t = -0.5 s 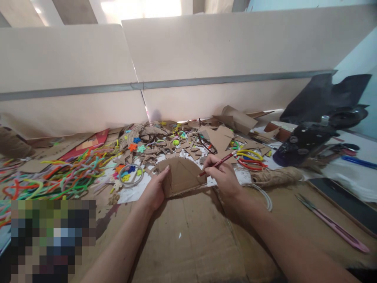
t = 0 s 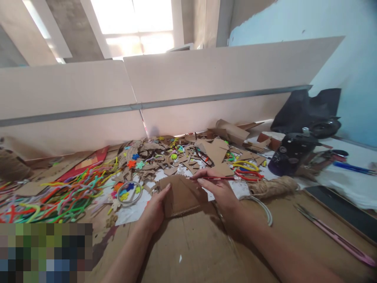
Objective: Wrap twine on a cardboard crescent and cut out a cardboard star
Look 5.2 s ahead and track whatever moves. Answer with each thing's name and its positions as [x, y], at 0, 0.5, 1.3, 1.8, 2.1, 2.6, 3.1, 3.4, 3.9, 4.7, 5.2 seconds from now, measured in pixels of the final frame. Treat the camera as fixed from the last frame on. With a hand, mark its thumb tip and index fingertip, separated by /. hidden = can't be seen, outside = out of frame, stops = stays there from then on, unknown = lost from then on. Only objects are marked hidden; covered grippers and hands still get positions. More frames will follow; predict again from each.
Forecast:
red pencil: [213, 178] [212, 181] [212, 180] [213, 181] [212, 181] [210, 181] [209, 182] [209, 185] [205, 191] [201, 197] [202, 196]
right hand: [198, 180]/[195, 179] [196, 181]/[192, 182] [197, 182]/[194, 185] [197, 183]/[194, 186] [198, 184]/[195, 186] [196, 183]/[193, 184] [195, 185]/[191, 186] [194, 186]/[190, 188] [191, 192]/[186, 193] [184, 199]/[180, 200] [186, 197]/[182, 198]

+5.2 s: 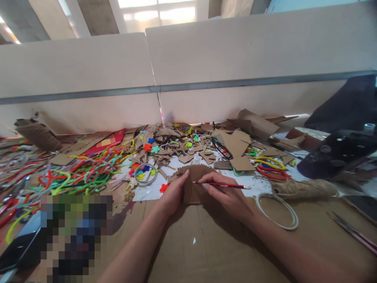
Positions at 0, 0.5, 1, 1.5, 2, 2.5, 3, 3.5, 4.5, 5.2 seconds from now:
red pencil: [222, 186] [230, 177] [225, 179] [227, 178] [231, 174] [235, 171] [240, 166] [241, 166] [237, 169] [238, 168]
left hand: [191, 172]/[200, 176] [188, 171]/[197, 171] [188, 170]/[198, 171] [188, 170]/[198, 170] [187, 169]/[197, 169] [185, 168]/[194, 167] [184, 168]/[191, 165] stops
right hand: [204, 184]/[200, 185] [212, 176]/[207, 178] [209, 179]/[204, 180] [211, 177]/[206, 178] [215, 173]/[210, 175] [219, 169]/[216, 171] [223, 165]/[220, 168] [225, 164]/[221, 167] [220, 168]/[216, 170] [220, 168]/[217, 170]

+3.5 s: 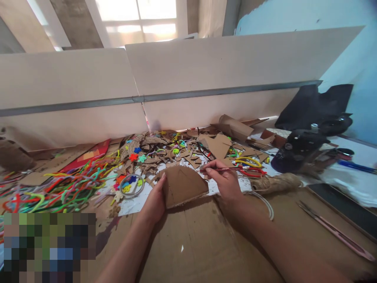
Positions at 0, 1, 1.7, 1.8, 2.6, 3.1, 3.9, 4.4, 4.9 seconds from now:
red pencil: [221, 169] [217, 172] [218, 171] [216, 173] [211, 179] [207, 184] [202, 193] [203, 189] [205, 187]
right hand: [207, 169]/[204, 172] [202, 173]/[199, 176] [203, 173]/[201, 175] [203, 173]/[201, 176] [197, 181]/[195, 185] [193, 187]/[191, 191] [187, 197]/[185, 202] [189, 193]/[187, 198] [192, 188]/[189, 193]

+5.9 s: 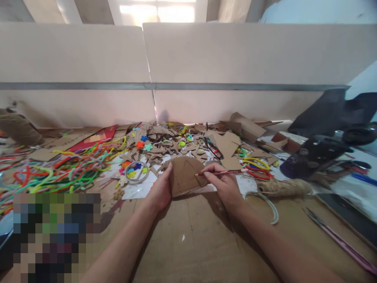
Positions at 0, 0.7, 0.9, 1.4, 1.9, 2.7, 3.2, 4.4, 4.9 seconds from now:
red pencil: [219, 172] [222, 169] [225, 165] [226, 168] [215, 177] [217, 174] [216, 175] [211, 179] [215, 175]
right hand: [205, 173]/[203, 176] [209, 167]/[207, 170] [212, 164]/[209, 166] [210, 166]/[207, 168] [201, 175]/[195, 175] [202, 172]/[197, 172] [201, 174]/[196, 174] [198, 178]/[194, 179] [201, 173]/[196, 174]

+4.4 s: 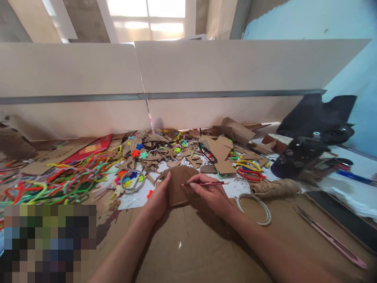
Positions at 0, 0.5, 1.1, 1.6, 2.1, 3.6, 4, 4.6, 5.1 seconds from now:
rounded brown cardboard piece: [182, 186] [182, 187] [182, 186] [182, 186] [183, 186] [183, 186] [183, 186] [180, 182] [183, 171]
red pencil: [205, 184] [208, 180] [206, 184] [205, 186] [205, 188] [208, 186] [210, 184] [209, 171] [209, 169]
left hand: [174, 174]/[184, 172] [175, 174]/[183, 172] [174, 174]/[185, 174] [174, 174]/[184, 172] [173, 174]/[184, 172] [173, 174]/[184, 172] [172, 174]/[183, 171] [167, 170]/[174, 168] [171, 170]/[175, 166]
right hand: [192, 184]/[189, 185] [195, 179]/[191, 180] [192, 183]/[189, 185] [190, 187]/[188, 191] [189, 189]/[187, 192] [192, 186]/[188, 187] [193, 184]/[190, 187] [205, 167]/[201, 167] [203, 170]/[200, 168]

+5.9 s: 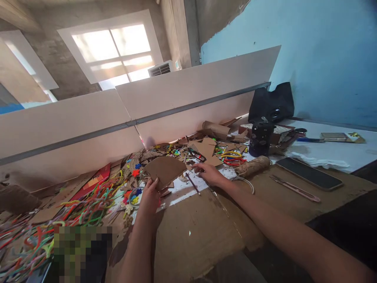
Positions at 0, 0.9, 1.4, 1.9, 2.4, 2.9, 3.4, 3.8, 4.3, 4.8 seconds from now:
rounded brown cardboard piece: [165, 171] [165, 172] [164, 172] [164, 175] [167, 175] [167, 175] [167, 174] [169, 175] stops
left hand: [160, 178]/[158, 174] [158, 183]/[158, 176] [156, 184]/[156, 178] [159, 186]/[158, 178] [161, 185]/[161, 176] [162, 184]/[162, 177] [161, 183]/[160, 177] [162, 183]/[161, 178] [164, 184]/[162, 178] [164, 181]/[164, 177]
right hand: [200, 175]/[191, 168] [197, 175]/[193, 174] [194, 175]/[194, 177] stops

